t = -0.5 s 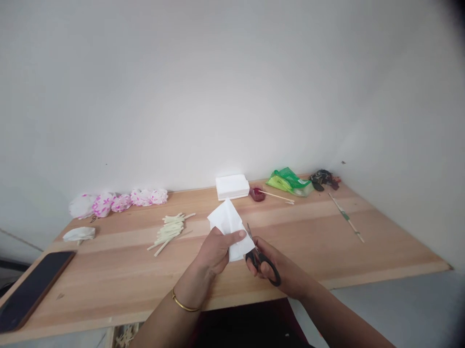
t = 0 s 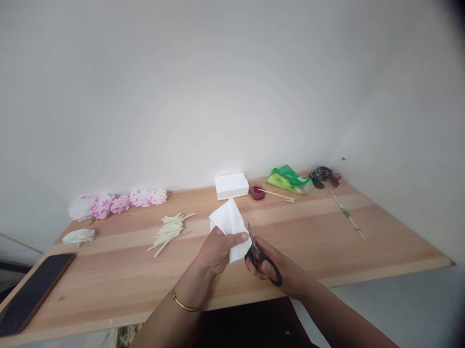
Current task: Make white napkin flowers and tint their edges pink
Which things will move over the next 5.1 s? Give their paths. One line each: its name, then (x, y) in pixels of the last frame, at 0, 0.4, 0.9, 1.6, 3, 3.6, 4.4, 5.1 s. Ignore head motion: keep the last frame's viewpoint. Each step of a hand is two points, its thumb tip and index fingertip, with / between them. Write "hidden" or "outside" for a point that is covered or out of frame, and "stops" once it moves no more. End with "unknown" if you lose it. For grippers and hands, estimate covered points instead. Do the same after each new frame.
white napkin piece: (231, 228) (232, 228) (235, 232) (235, 234) (237, 232) (238, 235) (239, 236) (241, 240)
left hand: (251, 236)/(246, 231) (250, 236)/(245, 231) (256, 241)/(251, 236) (259, 245)/(252, 239) (248, 233)/(246, 230) (255, 235)/(250, 233) (255, 237)/(249, 234) (252, 231)/(249, 232)
right hand: (265, 264)/(252, 260) (267, 264)/(254, 261) (270, 270)/(254, 263) (268, 272)/(254, 263) (270, 272)/(256, 260) (271, 269)/(258, 262) (266, 265)/(259, 261) (263, 271)/(257, 259)

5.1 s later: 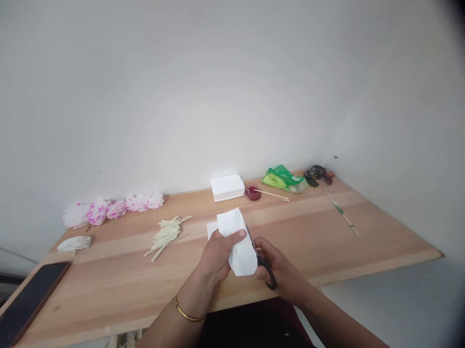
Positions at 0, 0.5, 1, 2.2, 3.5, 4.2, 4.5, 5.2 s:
white napkin piece: (237, 241) (240, 247) (241, 248) (236, 251) (239, 259) (237, 265) stops
left hand: (247, 232)/(245, 233) (251, 237)/(249, 234) (253, 239)/(249, 238) (248, 242)/(244, 241) (247, 238)/(242, 243) (247, 243)/(241, 248) (245, 240)/(242, 242) (248, 244)/(244, 249)
right hand: (258, 270)/(253, 260) (263, 270)/(245, 252) (266, 271)/(246, 254) (257, 264)/(243, 254) (257, 272)/(242, 254) (255, 271)/(245, 256) stops

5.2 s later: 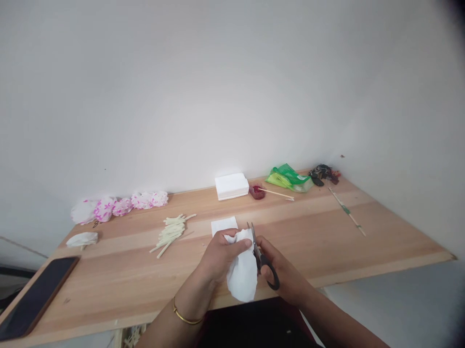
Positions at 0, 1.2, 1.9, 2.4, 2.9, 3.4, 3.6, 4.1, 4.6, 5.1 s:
black-handled scissors: (261, 259) (263, 262) (274, 237) (306, 225) stops
white napkin piece: (242, 264) (240, 267) (234, 253) (225, 230) (222, 228) (227, 215) (219, 208) (204, 210) (207, 211) (211, 213)
white napkin piece: hidden hidden (249, 259) (241, 235) (237, 226) (228, 195) (225, 191) (231, 179) stops
left hand: (254, 242)/(249, 247) (254, 245)/(251, 248) (234, 230)/(234, 234) (221, 214)/(221, 216) (219, 214)/(218, 215) (221, 213)/(226, 210) (214, 210)/(220, 207) (195, 208)/(198, 204) (199, 209)/(202, 205) (204, 210)/(206, 205)
right hand: (265, 268)/(251, 255) (268, 269)/(244, 246) (267, 245)/(274, 235) (310, 227)/(310, 223) (234, 224)/(234, 223) (237, 200)/(240, 202) (232, 189)/(233, 192) (235, 171)/(233, 171) (264, 186)/(262, 175) (255, 191)/(260, 179)

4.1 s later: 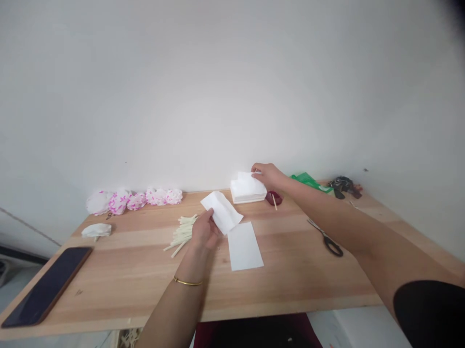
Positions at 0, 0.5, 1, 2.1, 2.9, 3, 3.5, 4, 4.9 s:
white napkin piece: (222, 212) (225, 213) (230, 216) (245, 254) (245, 246) (245, 246) (245, 246) (250, 247) (248, 242)
left hand: (212, 209)/(216, 205) (217, 211)/(220, 206) (222, 212)/(225, 207) (240, 249)/(240, 257) (238, 241)/(229, 248) (238, 241)/(229, 248) (241, 242)/(229, 249) (256, 243)/(253, 228) (268, 242)/(255, 216)
right hand: (255, 175)/(252, 174) (284, 193)/(283, 182) (273, 197)/(278, 185) (251, 243)/(257, 250) (250, 234)/(258, 240) (250, 234)/(259, 240) (253, 236)/(258, 235) (269, 243)/(271, 242) (303, 251)/(304, 254)

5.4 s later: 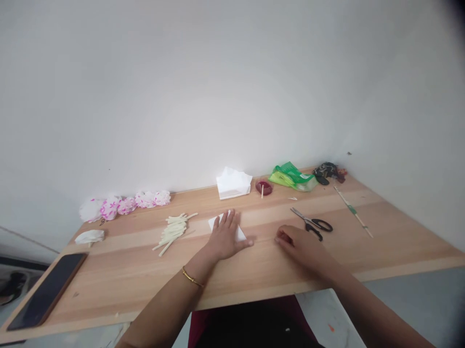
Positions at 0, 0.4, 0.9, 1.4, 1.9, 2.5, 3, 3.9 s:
white napkin piece: (229, 229) (226, 234) (225, 238) (229, 239) (231, 242) (220, 228) (225, 228) (224, 233)
left hand: (250, 238)/(237, 212) (192, 207)/(197, 200) (179, 220)/(190, 215) (188, 222)/(200, 224) (193, 223)/(202, 230) (215, 217)/(214, 219) (219, 217)/(216, 218) (217, 220)/(216, 215)
right hand: (280, 238)/(284, 244) (228, 238)/(224, 213) (212, 230)/(210, 214) (225, 216)/(225, 219) (229, 220)/(228, 220) (227, 215)/(226, 208) (226, 214)/(224, 213) (224, 217)/(224, 216)

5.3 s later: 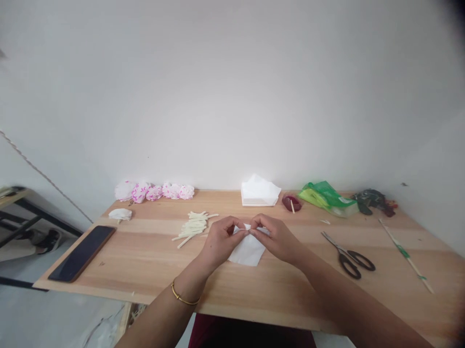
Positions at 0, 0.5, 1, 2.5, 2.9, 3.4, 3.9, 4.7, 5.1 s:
white napkin piece: (248, 246) (251, 244) (252, 245) (243, 237) (249, 237) (252, 236) (254, 236) (253, 230) (247, 225)
green plastic bag: (326, 197) (326, 197) (326, 197) (326, 197) (326, 197) (331, 190) (360, 191) (368, 204) (368, 204)
left hand: (247, 231)/(244, 232) (247, 229)/(244, 231) (246, 231)/(244, 233) (244, 226)/(244, 220) (248, 225)/(248, 219) (251, 224)/(249, 218) (256, 223)/(253, 219) (244, 225)/(246, 224) (239, 215)/(242, 214)
right hand: (253, 229)/(254, 233) (254, 231)/(258, 231) (257, 230)/(261, 233) (267, 220)/(264, 214) (280, 215)/(279, 206) (320, 204)/(318, 202) (370, 197)/(376, 193) (264, 223)/(264, 224) (260, 215)/(260, 216)

